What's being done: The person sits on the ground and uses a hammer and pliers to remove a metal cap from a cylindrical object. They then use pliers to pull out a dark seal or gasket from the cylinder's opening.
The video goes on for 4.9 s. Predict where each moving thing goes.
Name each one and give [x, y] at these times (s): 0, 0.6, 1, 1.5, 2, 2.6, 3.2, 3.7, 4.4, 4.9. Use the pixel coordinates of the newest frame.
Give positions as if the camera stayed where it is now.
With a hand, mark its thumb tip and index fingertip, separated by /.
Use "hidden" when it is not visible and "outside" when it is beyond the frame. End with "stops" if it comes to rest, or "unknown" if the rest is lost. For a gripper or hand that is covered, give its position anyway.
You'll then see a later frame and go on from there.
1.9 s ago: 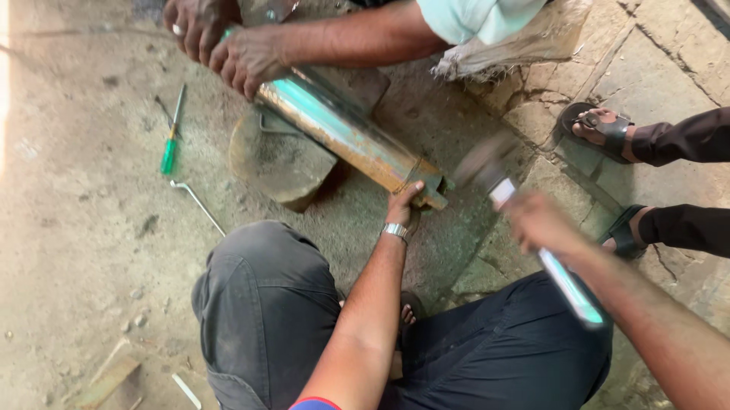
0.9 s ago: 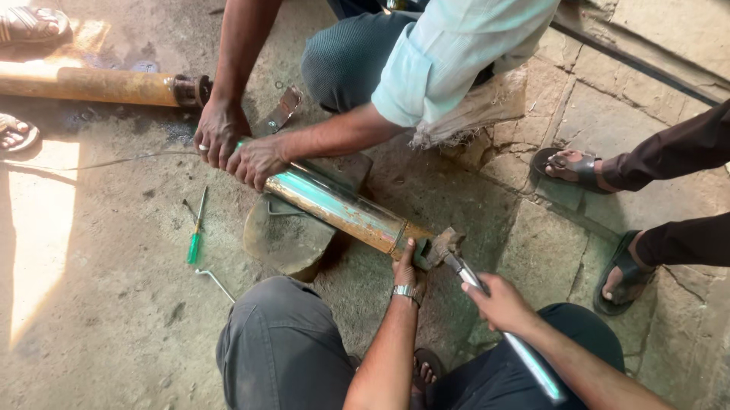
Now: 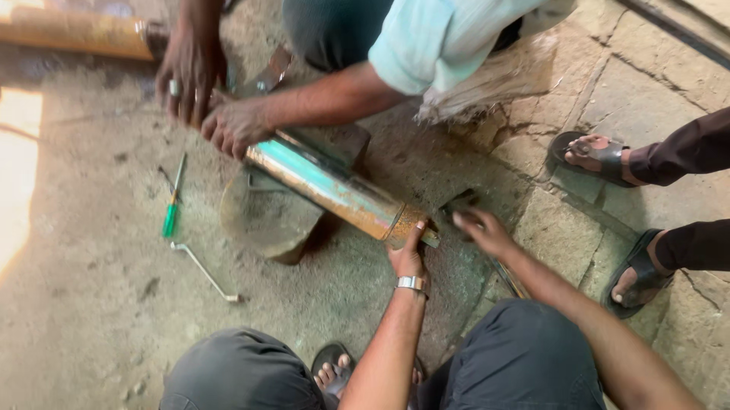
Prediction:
left hand: [419, 222]/[401, 218] [409, 235]/[404, 220] [412, 234]/[408, 222] [416, 230]/[411, 220] [412, 238]/[406, 225] [402, 247]/[398, 224] [389, 253]/[405, 228] [411, 237]/[411, 223] [415, 235]/[416, 220] [415, 231]/[415, 219]
right hand: [444, 217]/[447, 207] [411, 246]/[425, 208] [408, 253]/[417, 224] [406, 225]/[420, 218] [414, 250]/[433, 225] [417, 256]/[424, 215] [431, 224]/[450, 228] [413, 237]/[430, 216] [435, 240]/[447, 230] [413, 202]/[405, 218]

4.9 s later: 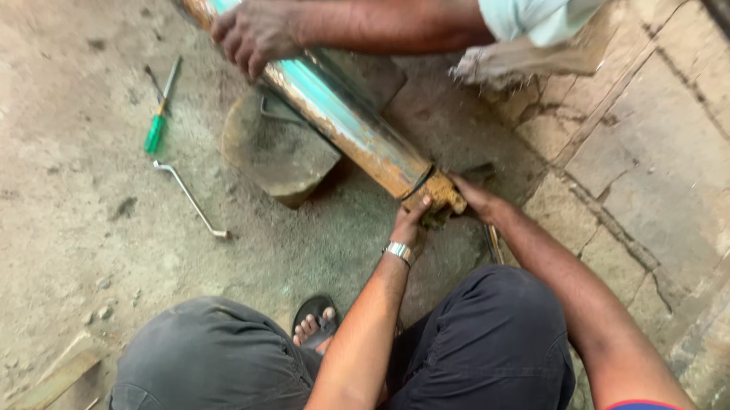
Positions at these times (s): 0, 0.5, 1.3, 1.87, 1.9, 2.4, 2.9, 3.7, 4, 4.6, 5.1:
right hand: [434, 162]/[418, 178] [449, 215]/[457, 212] [453, 173]/[455, 187] [444, 205]/[457, 205] [449, 214]/[462, 210] [440, 161]/[437, 173] [459, 176]/[466, 179] [453, 177]/[453, 177] [444, 169]/[431, 193] [446, 173]/[447, 186] [458, 175]/[459, 176]

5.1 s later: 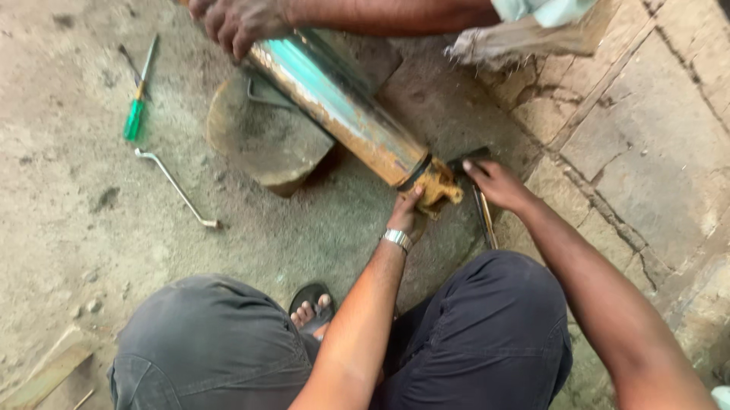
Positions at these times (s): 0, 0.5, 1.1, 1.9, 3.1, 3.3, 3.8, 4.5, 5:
rusty yellow metal end cap: [436, 187] [437, 187] [437, 187] [434, 186] [432, 188] [436, 189] [414, 208] [410, 199] [410, 215]
left hand: [421, 179]/[428, 163] [421, 182]/[434, 179] [417, 178]/[424, 165] [418, 185]/[420, 168] [422, 187]/[426, 169] [420, 180]/[427, 165] [407, 199]/[414, 191] [425, 220]/[407, 185] [421, 240]/[402, 196]
right hand: [455, 159]/[455, 160] [488, 153]/[481, 180] [438, 157]/[425, 169] [440, 160]/[451, 173] [442, 156]/[440, 168] [439, 150]/[420, 168] [441, 160]/[453, 152] [418, 185]/[413, 175] [417, 200]/[407, 190]

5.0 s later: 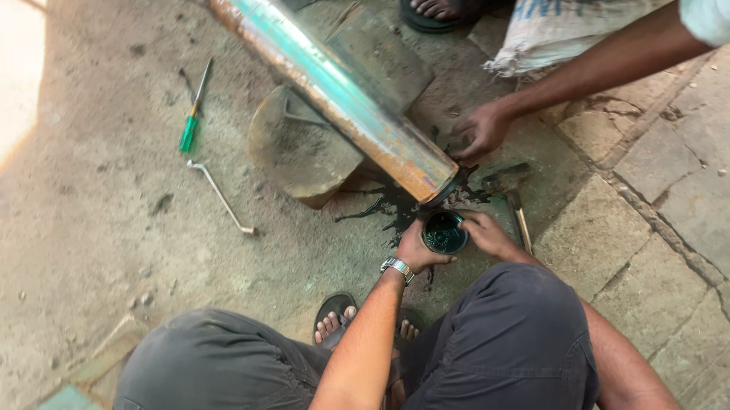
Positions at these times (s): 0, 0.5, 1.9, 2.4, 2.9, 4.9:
rusty yellow metal end cap: [444, 232] [444, 251] [463, 242] [579, 177] [590, 187] [579, 187]
left hand: [454, 259]/[436, 212] [442, 278]/[434, 227] [378, 83]/[367, 98] [371, 91]/[360, 89] [354, 80]/[343, 69] [438, 190]/[450, 174]
right hand: [451, 217]/[441, 207] [432, 195]/[431, 196] [478, 249]/[481, 239] [586, 188]/[570, 190] [573, 195]/[572, 192] outside

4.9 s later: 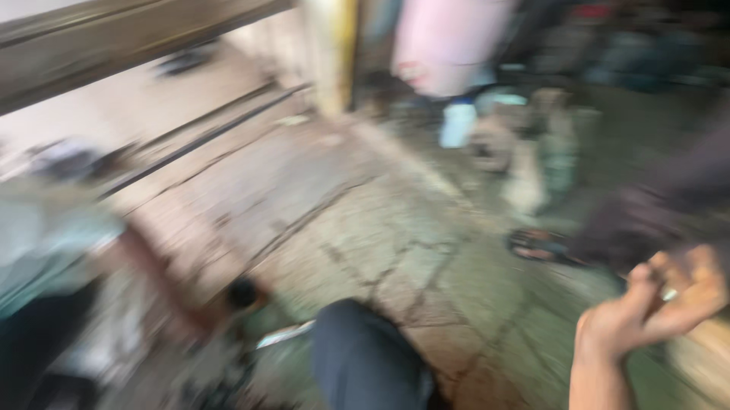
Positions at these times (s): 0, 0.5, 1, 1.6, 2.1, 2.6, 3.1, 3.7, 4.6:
left hand: outside/[227, 397] outside outside outside outside outside outside outside outside
right hand: [639, 271]/[690, 262] [266, 356]/[257, 340] outside outside outside outside outside outside outside

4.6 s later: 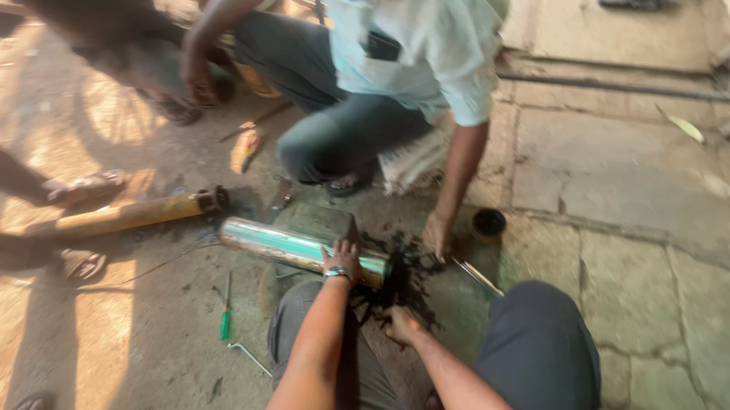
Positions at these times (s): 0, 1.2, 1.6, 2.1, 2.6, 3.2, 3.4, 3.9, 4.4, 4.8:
red-handled pliers: hidden hidden hidden hidden hidden hidden hidden hidden [564, 382] [471, 329]
left hand: [356, 260]/[356, 238] [369, 267]/[360, 238] [379, 281]/[374, 249] [379, 284]/[371, 252] [376, 277]/[375, 250] [379, 278]/[376, 249] [378, 285]/[377, 248] [378, 287]/[373, 252] [379, 287]/[373, 251] [379, 281]/[364, 253]
right hand: [386, 332]/[370, 316] [403, 271]/[399, 264] [576, 273]/[589, 264] [653, 356]/[667, 350] [604, 324]/[610, 313] [579, 308]/[582, 297] [592, 309]/[594, 297] [675, 402]/[670, 385] [584, 347]/[573, 330] [458, 323]/[476, 288]

